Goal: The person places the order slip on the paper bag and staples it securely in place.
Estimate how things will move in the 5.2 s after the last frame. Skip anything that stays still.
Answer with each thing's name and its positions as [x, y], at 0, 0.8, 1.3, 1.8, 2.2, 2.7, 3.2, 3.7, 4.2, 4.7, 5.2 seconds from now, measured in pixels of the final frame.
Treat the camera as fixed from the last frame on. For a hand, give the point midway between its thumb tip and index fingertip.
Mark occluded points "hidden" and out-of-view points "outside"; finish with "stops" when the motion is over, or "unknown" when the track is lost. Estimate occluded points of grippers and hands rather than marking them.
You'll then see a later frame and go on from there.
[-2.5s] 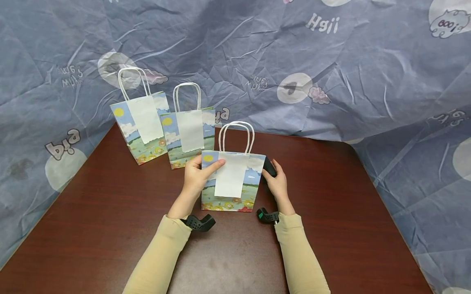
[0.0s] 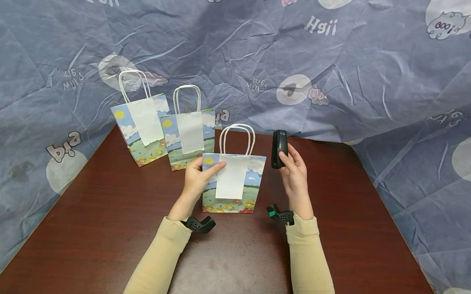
landscape-print paper bag with white order slip: [233, 183] [235, 185] [238, 187] [239, 188] [240, 190] [241, 192] stops
black stapler: [279, 149] [289, 147] [287, 150] [275, 158] [267, 160] [265, 161] [263, 161] [262, 161] [259, 162] [259, 164] [254, 166]
left hand: [226, 165] [227, 169] [230, 171] [232, 174] [238, 174] stops
right hand: [290, 148] [293, 146] [291, 151] [279, 160] [271, 163] [267, 163] [267, 164] [265, 164] [262, 165] [263, 167] [259, 170]

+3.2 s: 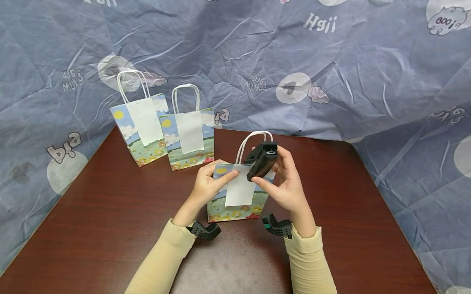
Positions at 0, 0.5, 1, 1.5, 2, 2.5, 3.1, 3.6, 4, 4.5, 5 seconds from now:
black stapler: [262, 160] [260, 161] [257, 161] [257, 163] [253, 165] [246, 168] [243, 165] [243, 164] [242, 162] stops
right hand: [266, 163] [264, 163] [261, 164] [261, 167] [258, 170] [251, 172] [255, 167] [268, 161] [257, 169] [249, 178] [249, 179]

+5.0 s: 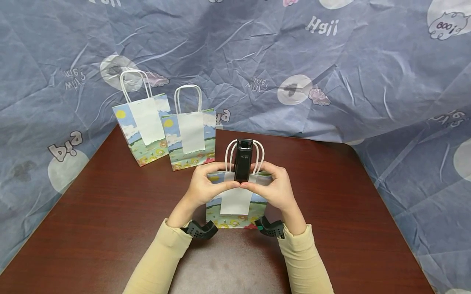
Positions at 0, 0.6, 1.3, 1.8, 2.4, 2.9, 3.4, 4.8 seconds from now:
landscape-print paper bag with white order slip: [237, 200] [236, 201] [235, 200] [235, 199] [233, 199] [227, 194] [218, 186] [211, 170]
black stapler: [243, 161] [243, 161] [243, 163] [243, 168] [247, 172] [254, 169] [262, 160] [261, 155]
left hand: [242, 177] [240, 177] [238, 177] [238, 176] [229, 175] [219, 168] [209, 160] [201, 150]
right hand: [250, 180] [249, 180] [253, 175] [250, 174] [247, 178] [252, 175] [260, 170] [268, 162]

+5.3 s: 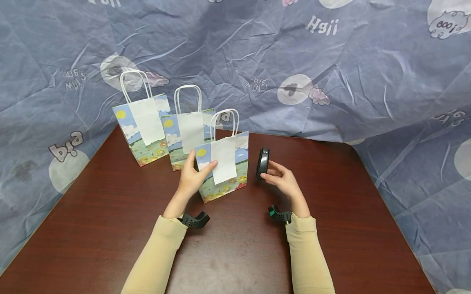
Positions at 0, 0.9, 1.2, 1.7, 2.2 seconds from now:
landscape-print paper bag with white order slip: [223, 165] [231, 161] stops
black stapler: [263, 164] [271, 171] stops
right hand: [271, 167] [280, 171] stops

